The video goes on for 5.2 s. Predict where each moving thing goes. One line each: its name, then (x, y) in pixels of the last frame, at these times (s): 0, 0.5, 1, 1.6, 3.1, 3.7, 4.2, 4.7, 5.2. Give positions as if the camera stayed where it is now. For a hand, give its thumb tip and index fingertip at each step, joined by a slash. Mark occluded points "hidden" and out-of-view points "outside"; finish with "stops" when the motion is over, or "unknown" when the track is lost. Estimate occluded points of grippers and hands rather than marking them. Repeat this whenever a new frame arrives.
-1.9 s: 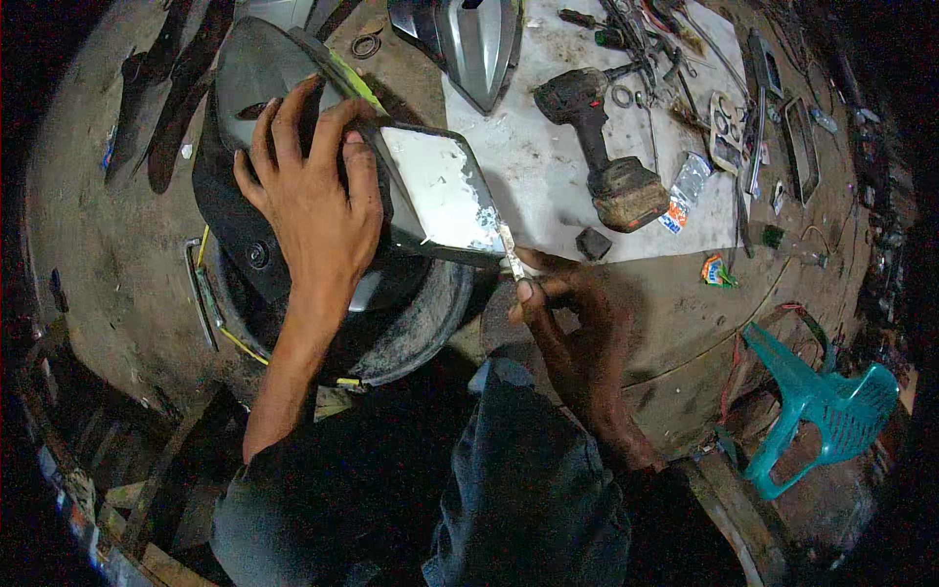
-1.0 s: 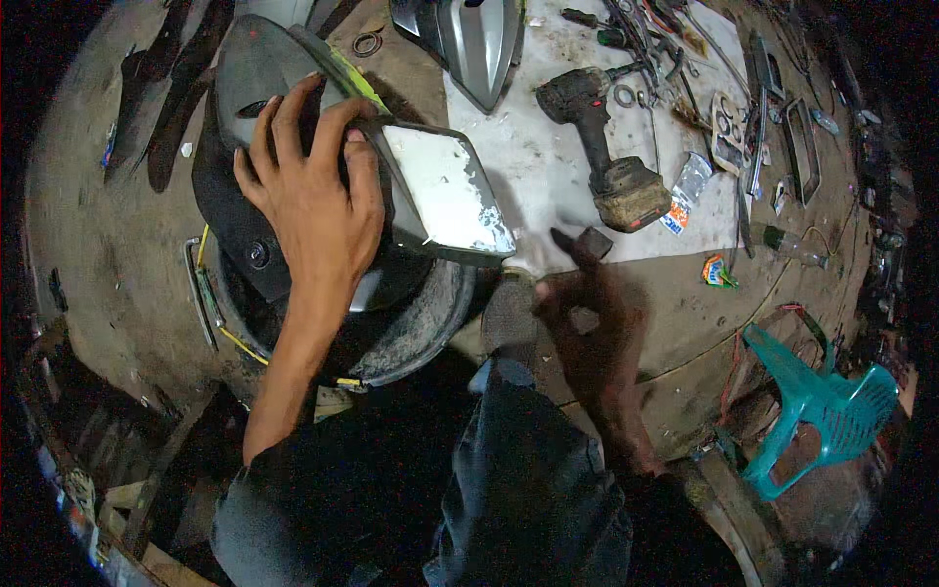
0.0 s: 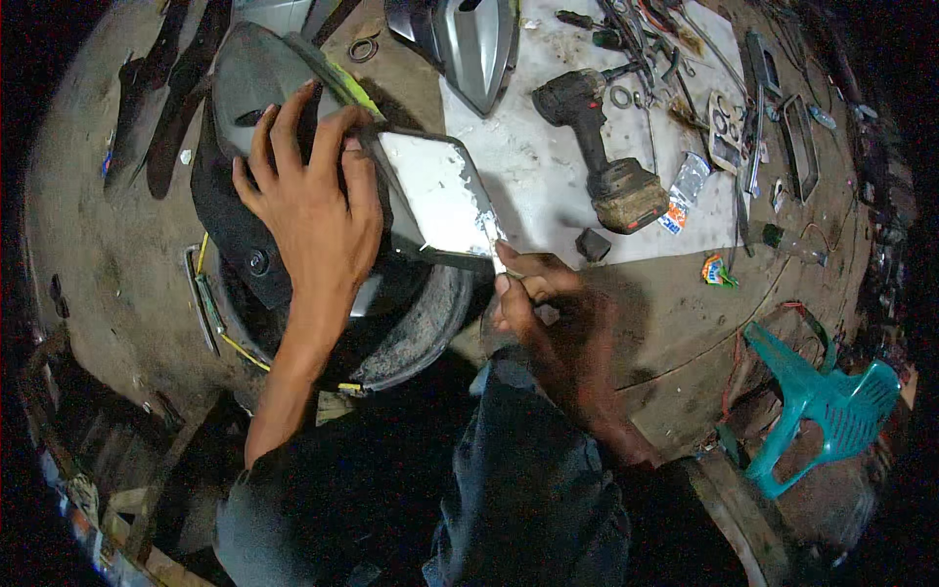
grey motorcycle fairing panel with white sticker: (392, 203) (387, 203) (408, 198) (296, 108) (398, 197) (404, 193) (405, 193) (396, 193) (397, 191)
thin metal scraper blade: (496, 252) (481, 239) (497, 246) (495, 228) (491, 239) (483, 229) (478, 224) (473, 234) (464, 223)
left hand: (351, 146)/(357, 115) (345, 148)/(349, 117) (371, 155)/(368, 125) (394, 141)/(383, 108) (360, 147)/(356, 117) (362, 146)/(358, 116) (364, 147)/(356, 111) (357, 148)/(351, 110) (353, 140)/(330, 95)
right hand: (500, 290)/(509, 286) (478, 267)/(477, 232) (482, 279)/(482, 256) (503, 248)/(501, 211) (491, 259)/(491, 226) (483, 255)/(478, 240) (481, 256)/(486, 224) (479, 265)/(476, 235) (465, 249)/(460, 222)

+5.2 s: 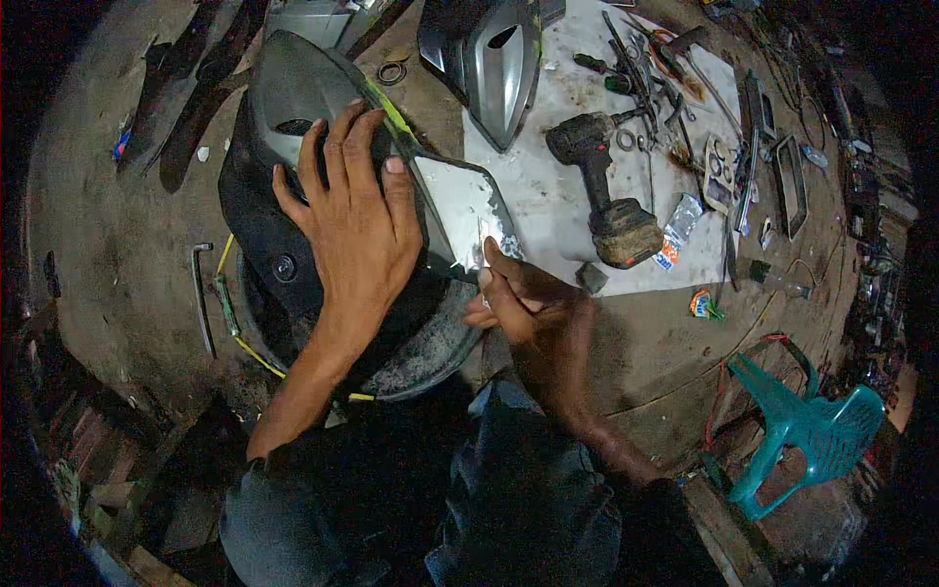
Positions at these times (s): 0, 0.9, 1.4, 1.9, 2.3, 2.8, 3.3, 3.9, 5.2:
grey motorcycle fairing panel with white sticker: (425, 216) (418, 213) (423, 219) (425, 214) (421, 213) (422, 212) (422, 211) (421, 213) (375, 203)
thin metal scraper blade: (483, 251) (508, 248) (512, 249) (505, 249) (505, 251) (499, 240) (515, 256) (485, 239) (498, 163)
right hand: (483, 275)/(478, 249) (513, 282)/(511, 250) (514, 281)/(521, 250) (505, 280)/(513, 252) (510, 285)/(518, 255) (496, 262)/(499, 250) (512, 284)/(517, 261) (486, 259)/(487, 244) (518, 181)/(520, 180)

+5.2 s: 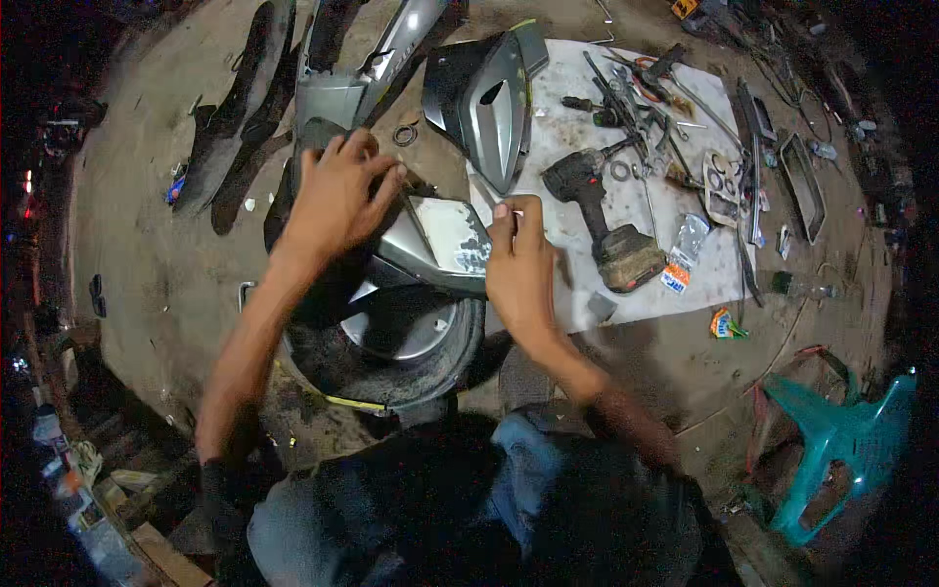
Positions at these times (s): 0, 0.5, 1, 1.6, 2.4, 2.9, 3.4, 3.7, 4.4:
grey motorcycle fairing panel with white sticker: (393, 238) (368, 226) (389, 319) (396, 331) (429, 332) (444, 327) (435, 332) stops
thin metal scraper blade: (490, 197) (491, 203) (533, 219) (516, 281) (517, 278) (500, 267) (500, 265) (496, 262) (491, 268)
left hand: (400, 175)/(390, 166) (384, 125)/(355, 129) (329, 244)/(318, 240) (361, 255)/(357, 265) (480, 264)/(503, 225) (437, 279)/(480, 246) (438, 275)/(484, 240) (434, 282)/(486, 243) (433, 288)/(479, 252)
right hand: (507, 209)/(512, 210) (510, 213)/(511, 216) (545, 231)/(541, 235) (541, 297)/(537, 281) (537, 297)/(534, 281) (518, 292)/(509, 266) (515, 281)/(505, 260) (513, 280)/(503, 261) (509, 284)/(499, 266)

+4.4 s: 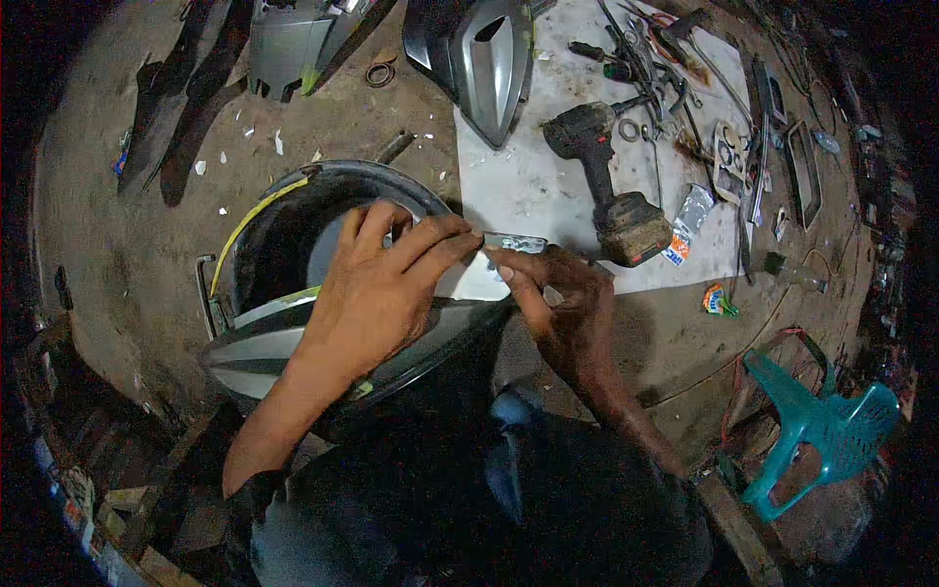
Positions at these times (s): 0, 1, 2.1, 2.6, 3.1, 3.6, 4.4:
grey motorcycle fairing panel with white sticker: (428, 335) (434, 335) (444, 333) (447, 336) (453, 335) (409, 371) (435, 328)
thin metal scraper blade: (487, 252) (478, 268) (475, 285) (474, 295) (475, 294) (553, 228) (515, 232)
left hand: (417, 277)/(475, 235) (432, 292)/(454, 265) (435, 302)/(453, 279) (438, 310)/(446, 292) (444, 309)/(450, 282) (464, 312)/(467, 271) (438, 294)/(453, 268)
right hand: (509, 272)/(497, 250) (508, 290)/(492, 270) (508, 307)/(485, 287) (504, 316)/(482, 295) (500, 317)/(482, 296) (571, 259)/(577, 216) (534, 259)/(529, 223)

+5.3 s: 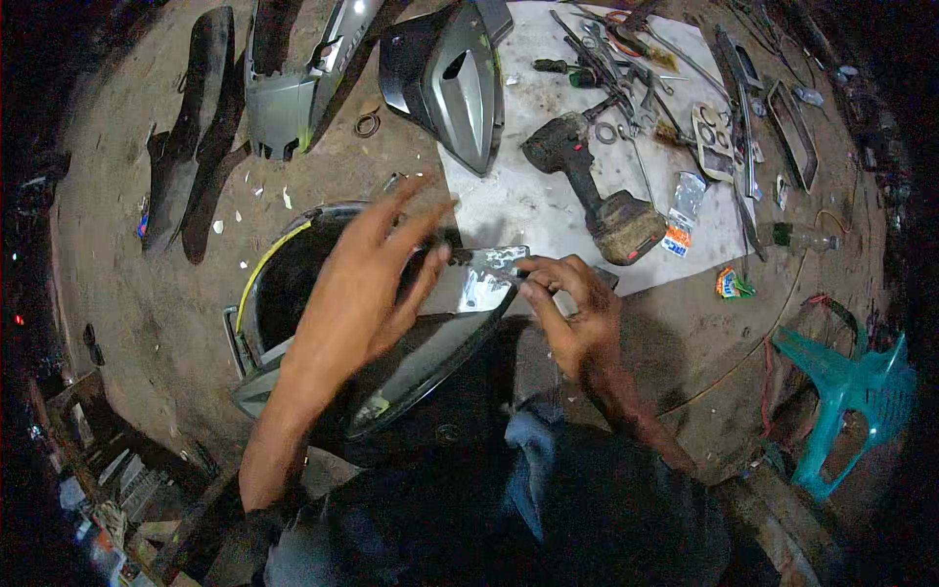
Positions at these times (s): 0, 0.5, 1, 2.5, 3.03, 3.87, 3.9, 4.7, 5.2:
grey motorcycle fairing panel with white sticker: (411, 346) (426, 351) (441, 347) (445, 346) (448, 344) (458, 342) (459, 342) (461, 348) (466, 347)
thin metal scraper blade: (502, 270) (500, 260) (494, 274) (496, 269) (491, 278) (487, 296) (486, 295) (488, 304) (488, 307)
left hand: (432, 250)/(441, 192) (443, 285)/(482, 236) (443, 306)/(478, 257) (443, 306)/(480, 259) (438, 309)/(480, 270) (447, 318)/(466, 293) (447, 318)/(466, 294) (454, 325)/(469, 307) (456, 328)/(464, 312)
right hand: (525, 288)/(524, 270) (522, 285)/(515, 262) (518, 295)/(504, 276) (515, 284)/(506, 265) (510, 296)/(497, 276) (510, 306)/(497, 290) (510, 306)/(497, 289) (517, 315)/(499, 302) (518, 321)/(498, 307)

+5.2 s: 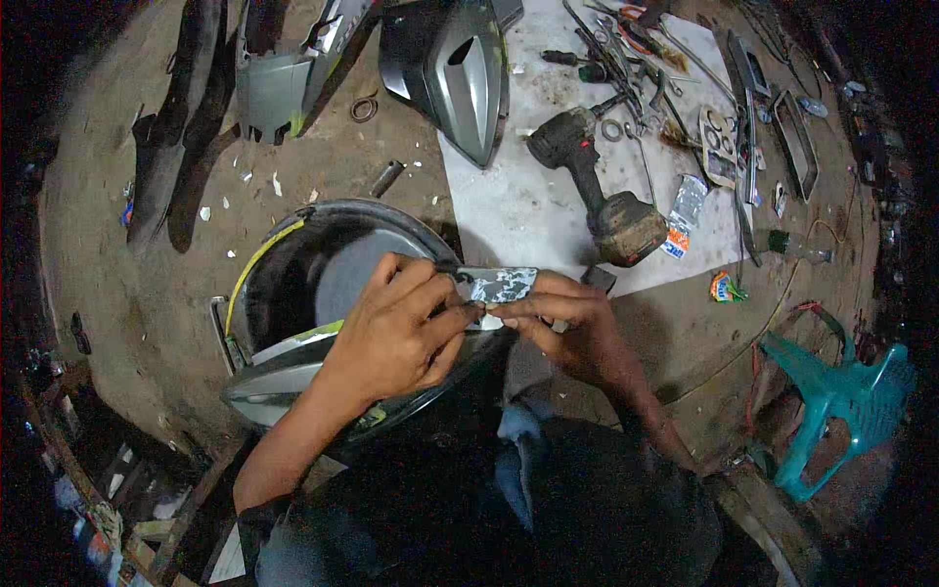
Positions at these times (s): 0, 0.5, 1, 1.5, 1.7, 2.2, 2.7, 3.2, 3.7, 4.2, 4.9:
grey motorcycle fairing panel with white sticker: (464, 352) (464, 353) (435, 388) (459, 362) (443, 359) (458, 377) (439, 354) (410, 333) (391, 340) (405, 350) (412, 349)
thin metal scraper blade: (486, 310) (484, 314) (485, 322) (484, 322) (508, 295) (543, 244) (517, 234) (509, 204) (491, 255) (474, 247) (472, 249)
left hand: (453, 333)/(462, 317) (453, 339)/(460, 321) (459, 343)/(466, 327) (445, 332)/(463, 301) (441, 312)/(463, 271) (484, 341)/(484, 309) (447, 321)/(448, 296) (347, 186)/(349, 159) (391, 232)/(406, 199) (414, 273)/(447, 231) (408, 287)/(460, 234)
right hand: (515, 324)/(496, 310) (517, 333)/(498, 313) (511, 338)/(497, 323) (504, 343)/(495, 322) (524, 326)/(518, 280) (558, 282)/(550, 256) (534, 274)/(522, 247) (530, 245)/(513, 215) (529, 275)/(519, 247) (507, 278)/(491, 251) (495, 271)/(483, 250)

